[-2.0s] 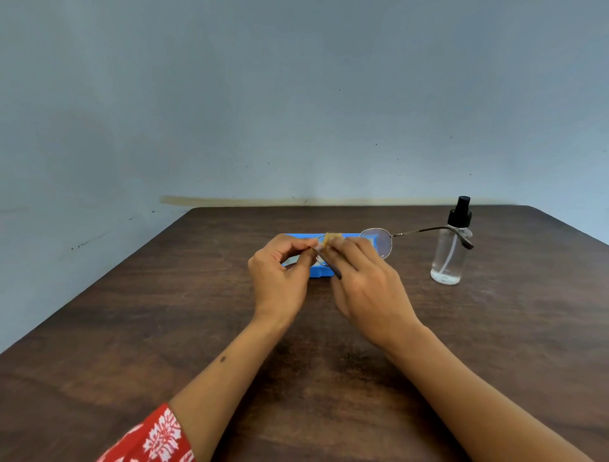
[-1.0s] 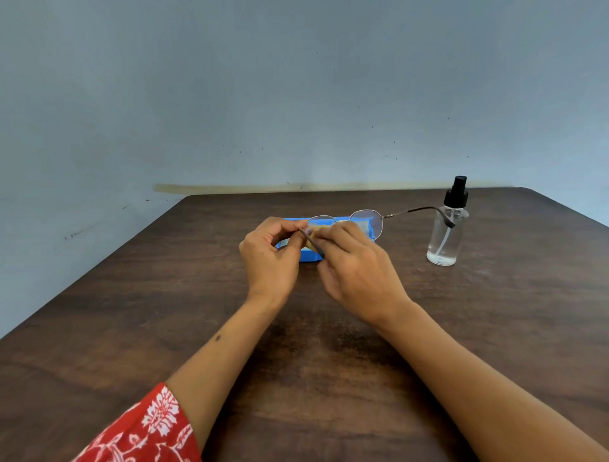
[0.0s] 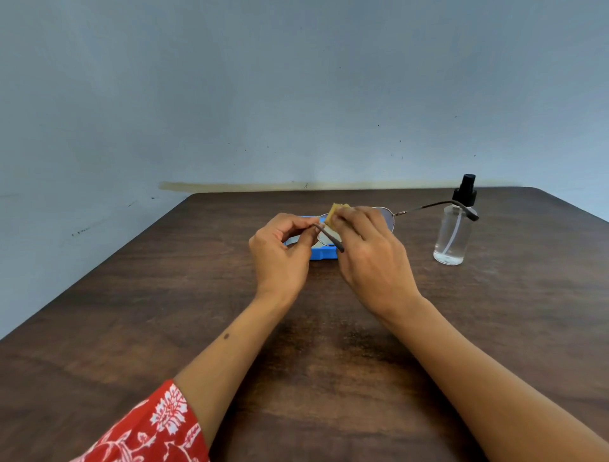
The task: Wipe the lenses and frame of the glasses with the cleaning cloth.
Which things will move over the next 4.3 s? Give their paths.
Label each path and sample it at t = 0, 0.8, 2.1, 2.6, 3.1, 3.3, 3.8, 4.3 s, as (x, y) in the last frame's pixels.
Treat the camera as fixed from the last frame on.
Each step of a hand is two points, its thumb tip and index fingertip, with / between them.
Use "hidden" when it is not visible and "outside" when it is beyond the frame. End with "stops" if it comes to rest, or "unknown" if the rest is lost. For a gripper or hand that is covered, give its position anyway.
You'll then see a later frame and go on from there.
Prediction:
yellow cleaning cloth: (336, 211) (338, 209) (335, 213) (337, 210) (338, 209) (319, 242) (319, 235) (331, 219)
right hand: (348, 236)/(339, 220) (351, 234)/(342, 216) (349, 236)/(337, 220) (352, 234)/(342, 216) (354, 236)/(344, 214) (334, 251)/(324, 239) (334, 247)/(324, 232) (339, 244)/(332, 227)

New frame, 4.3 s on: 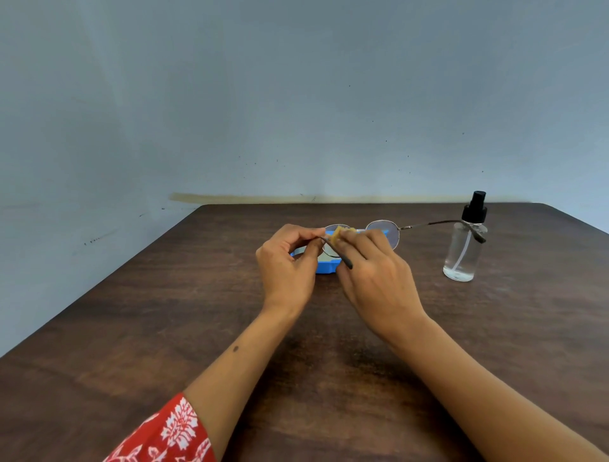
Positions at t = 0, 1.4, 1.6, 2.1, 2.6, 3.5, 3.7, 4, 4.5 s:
yellow cleaning cloth: (341, 234) (343, 231) (344, 230) (343, 231) (338, 238) (336, 239) (342, 232) (326, 255) (331, 250)
right hand: (349, 258)/(342, 242) (350, 256)/(345, 240) (351, 253)/(344, 237) (350, 254)/(345, 239) (346, 258)/(336, 243) (344, 260)/(335, 249) (351, 254)/(346, 243) (338, 265)/(329, 258) (341, 262)/(332, 255)

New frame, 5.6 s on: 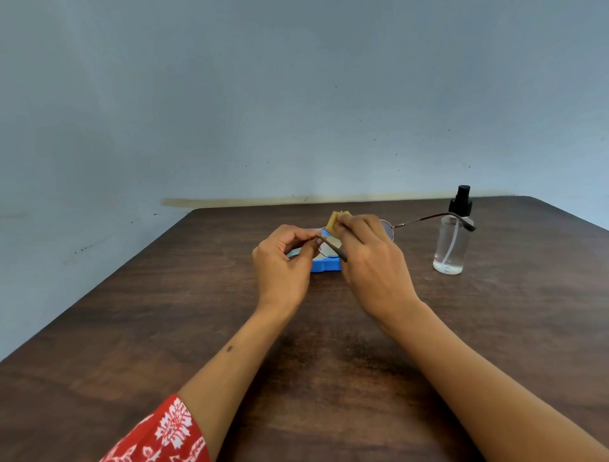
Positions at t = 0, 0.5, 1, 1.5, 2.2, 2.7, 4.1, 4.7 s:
metal-framed eyeglasses: (358, 231) (356, 228) (356, 231) (351, 233) (331, 229) (333, 229) (334, 230) (338, 231)
yellow cleaning cloth: (336, 220) (333, 222) (334, 223) (329, 230) (377, 232) (357, 233) (360, 230) (354, 228)
left hand: (318, 241)/(323, 231) (317, 239)/(320, 230) (317, 240)/(321, 235) (315, 240)/(317, 234) (299, 240)/(298, 234) (298, 237)/(298, 231) (298, 235)/(296, 231) (302, 235)/(301, 231)
right hand: (349, 256)/(344, 234) (344, 254)/(338, 236) (343, 249)/(335, 237) (339, 251)/(331, 241) (385, 230)/(378, 219) (366, 252)/(356, 233) (368, 251)/(362, 232) (363, 252)/(357, 229)

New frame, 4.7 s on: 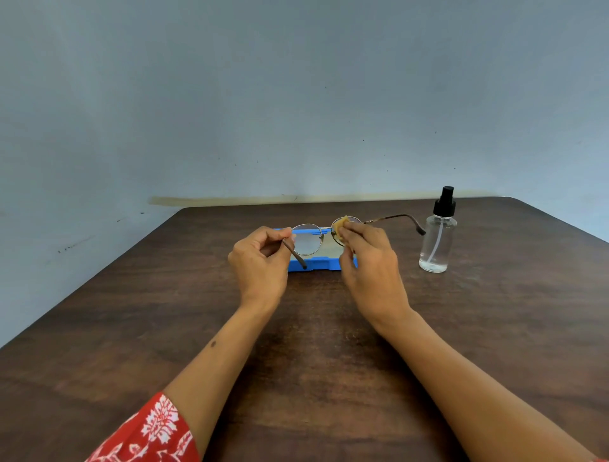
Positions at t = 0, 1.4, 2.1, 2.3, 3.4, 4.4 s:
right hand: (352, 252)/(346, 228) (352, 256)/(343, 230) (352, 257)/(342, 232) (358, 257)/(349, 231) (353, 258)/(345, 234) (355, 264)/(346, 238)

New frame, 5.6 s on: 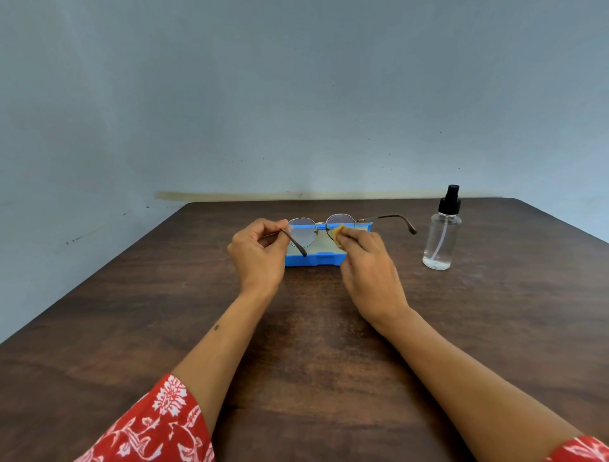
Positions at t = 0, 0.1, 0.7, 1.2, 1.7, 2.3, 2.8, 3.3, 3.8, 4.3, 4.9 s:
yellow cleaning cloth: (339, 235) (352, 232) (340, 233) (339, 233) (349, 231) (355, 228) (341, 235) (339, 237) (356, 231) (350, 233) (348, 232)
right hand: (351, 260)/(341, 235) (360, 258)/(353, 233) (352, 260)/(344, 235) (349, 260)/(342, 233) (354, 255)/(349, 229) (363, 254)/(356, 228) (352, 258)/(345, 234) (352, 259)/(344, 235) (363, 257)/(355, 234) (361, 261)/(352, 237) (361, 261)/(351, 237)

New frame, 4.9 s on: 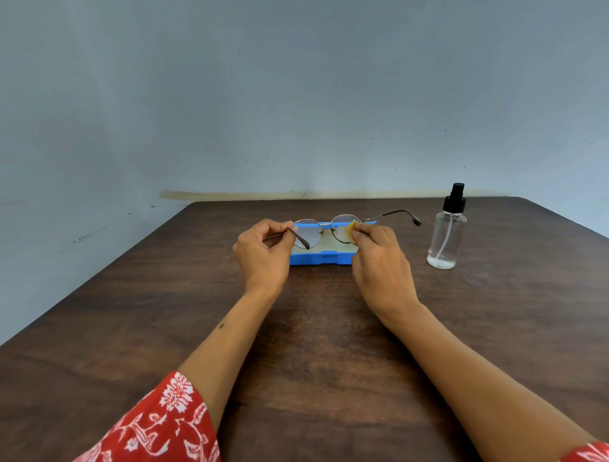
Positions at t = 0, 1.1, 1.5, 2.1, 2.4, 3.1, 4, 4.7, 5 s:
metal-framed eyeglasses: (327, 226) (330, 230) (330, 230) (328, 228) (329, 229) (333, 233) (330, 230) (315, 220) (332, 234)
yellow cleaning cloth: (352, 231) (345, 234) (345, 233) (361, 234) (355, 233) (345, 234) (355, 232) (375, 234) (386, 240)
right hand: (365, 260)/(355, 236) (356, 258)/(348, 235) (356, 259)/(348, 236) (370, 251)/(363, 232) (364, 251)/(356, 232) (356, 254)/(348, 232) (365, 252)/(357, 229) (377, 240)/(371, 222) (377, 232)/(373, 223)

